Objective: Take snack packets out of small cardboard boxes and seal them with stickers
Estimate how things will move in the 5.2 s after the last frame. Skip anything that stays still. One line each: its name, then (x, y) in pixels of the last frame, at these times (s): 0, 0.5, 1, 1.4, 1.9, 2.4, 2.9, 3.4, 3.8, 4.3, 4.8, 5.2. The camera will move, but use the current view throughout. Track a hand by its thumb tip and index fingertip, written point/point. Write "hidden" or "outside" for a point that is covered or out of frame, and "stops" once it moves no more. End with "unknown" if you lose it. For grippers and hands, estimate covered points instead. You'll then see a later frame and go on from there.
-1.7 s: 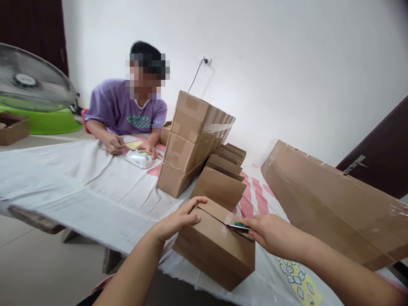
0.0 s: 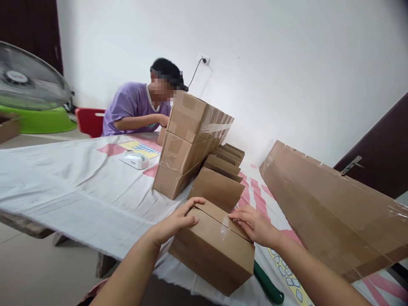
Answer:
small cardboard box: (213, 247) (212, 247) (213, 247) (212, 248) (211, 247) (210, 245) (210, 245) (213, 243) (215, 243) (218, 237) stops
strip of clear tape: (224, 227) (225, 228) (225, 227) (226, 228) (225, 233) (223, 231) (223, 233) (234, 219) (260, 227) outside outside outside
left hand: (197, 218)/(205, 203) (197, 220)/(205, 204) (198, 219)/(205, 203) (197, 220)/(204, 202) (199, 218)/(205, 196) (200, 218)/(205, 198) (199, 219)/(205, 198) (202, 217)/(205, 197) (203, 217)/(202, 194) outside outside outside
right hand: (239, 220)/(228, 219) (230, 215)/(227, 220) (234, 209)/(230, 212) (233, 221)/(237, 220) (229, 238)/(230, 231) (228, 230)/(229, 235) (228, 233)/(225, 242) (239, 214)/(244, 213) (267, 224)/(262, 222) (285, 302)/(282, 300) outside outside

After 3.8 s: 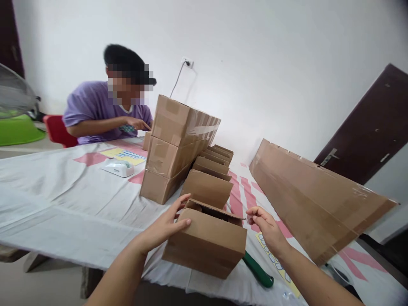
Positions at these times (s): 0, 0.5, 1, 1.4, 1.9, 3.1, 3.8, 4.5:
strip of clear tape: (246, 218) (267, 285) outside outside outside outside outside outside
left hand: (192, 216)/(191, 195) (259, 302)/(251, 297) outside outside outside outside outside outside
right hand: (253, 216)/(248, 214) (269, 280)/(267, 280) outside/(255, 292) outside/(257, 299) outside/(256, 296) outside outside outside

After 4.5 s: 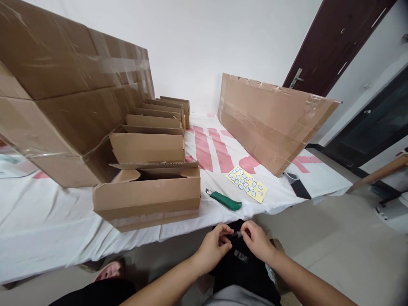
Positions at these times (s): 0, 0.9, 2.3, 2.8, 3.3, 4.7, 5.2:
small cardboard box: (149, 196) (149, 196) (149, 196) (149, 196) (149, 196) (145, 209) (155, 208)
strip of clear tape: (237, 235) (239, 257) hidden hidden hidden hidden hidden
left hand: (231, 250)/(233, 235) (228, 254)/(228, 249) (224, 265)/(226, 259) (229, 276)/(237, 265) (87, 187)/(88, 179) (124, 210)/(118, 173) (120, 232)/(118, 170)
right hand: (245, 231)/(242, 233) (247, 258)/(242, 255) unknown

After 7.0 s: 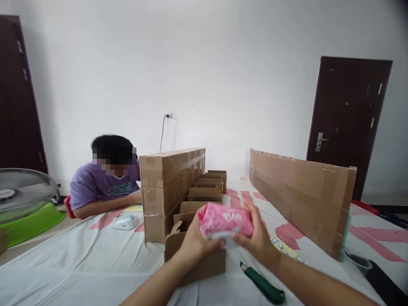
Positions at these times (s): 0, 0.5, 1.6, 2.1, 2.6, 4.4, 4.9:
pink snack packet: (226, 222) (185, 275) (194, 264) (197, 260) (202, 262) (217, 252) (217, 252)
left hand: (225, 243)/(213, 209) (184, 286)/(171, 262) unknown
right hand: (233, 237)/(244, 206) (217, 301)/(218, 270) unknown

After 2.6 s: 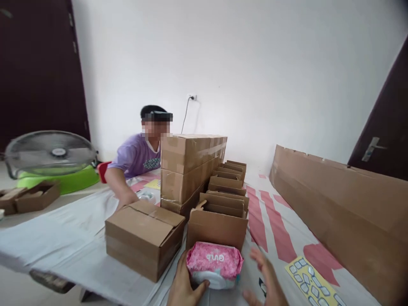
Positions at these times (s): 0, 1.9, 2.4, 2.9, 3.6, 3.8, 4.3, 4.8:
small cardboard box: (217, 227) (217, 227) (217, 227) (217, 227) (217, 227) (217, 207) (220, 193) (217, 193)
pink snack packet: (214, 264) (231, 255) (231, 255) (231, 255) (225, 247) (221, 237) (219, 216) (219, 216)
open cardboard box: (227, 199) (227, 199) (227, 199) (227, 199) (227, 199) (224, 189) (225, 179) (221, 178)
open cardboard box: (226, 183) hidden (225, 184) (224, 183) (222, 179) (222, 179) (224, 171) (224, 171)
left hand: (199, 277)/(191, 251) (200, 269)/(208, 249) unknown

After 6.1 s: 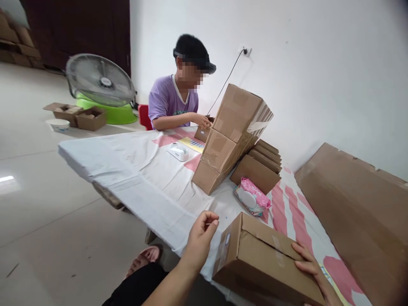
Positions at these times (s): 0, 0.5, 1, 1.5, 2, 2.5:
small white sticker: (227, 239) (229, 236) (228, 236) (228, 234) (227, 234) (222, 222)
left hand: (216, 220)/(216, 219) (231, 240)/(230, 231) (220, 244)/(228, 238) (221, 242)/(229, 242) (221, 236)/(227, 240) (219, 226)/(219, 228)
right hand: (303, 302)/(295, 265) (303, 304)/(296, 267) (302, 301)/(296, 266) (301, 301)/(295, 267) (299, 300)/(295, 265) (297, 295)/(294, 262)

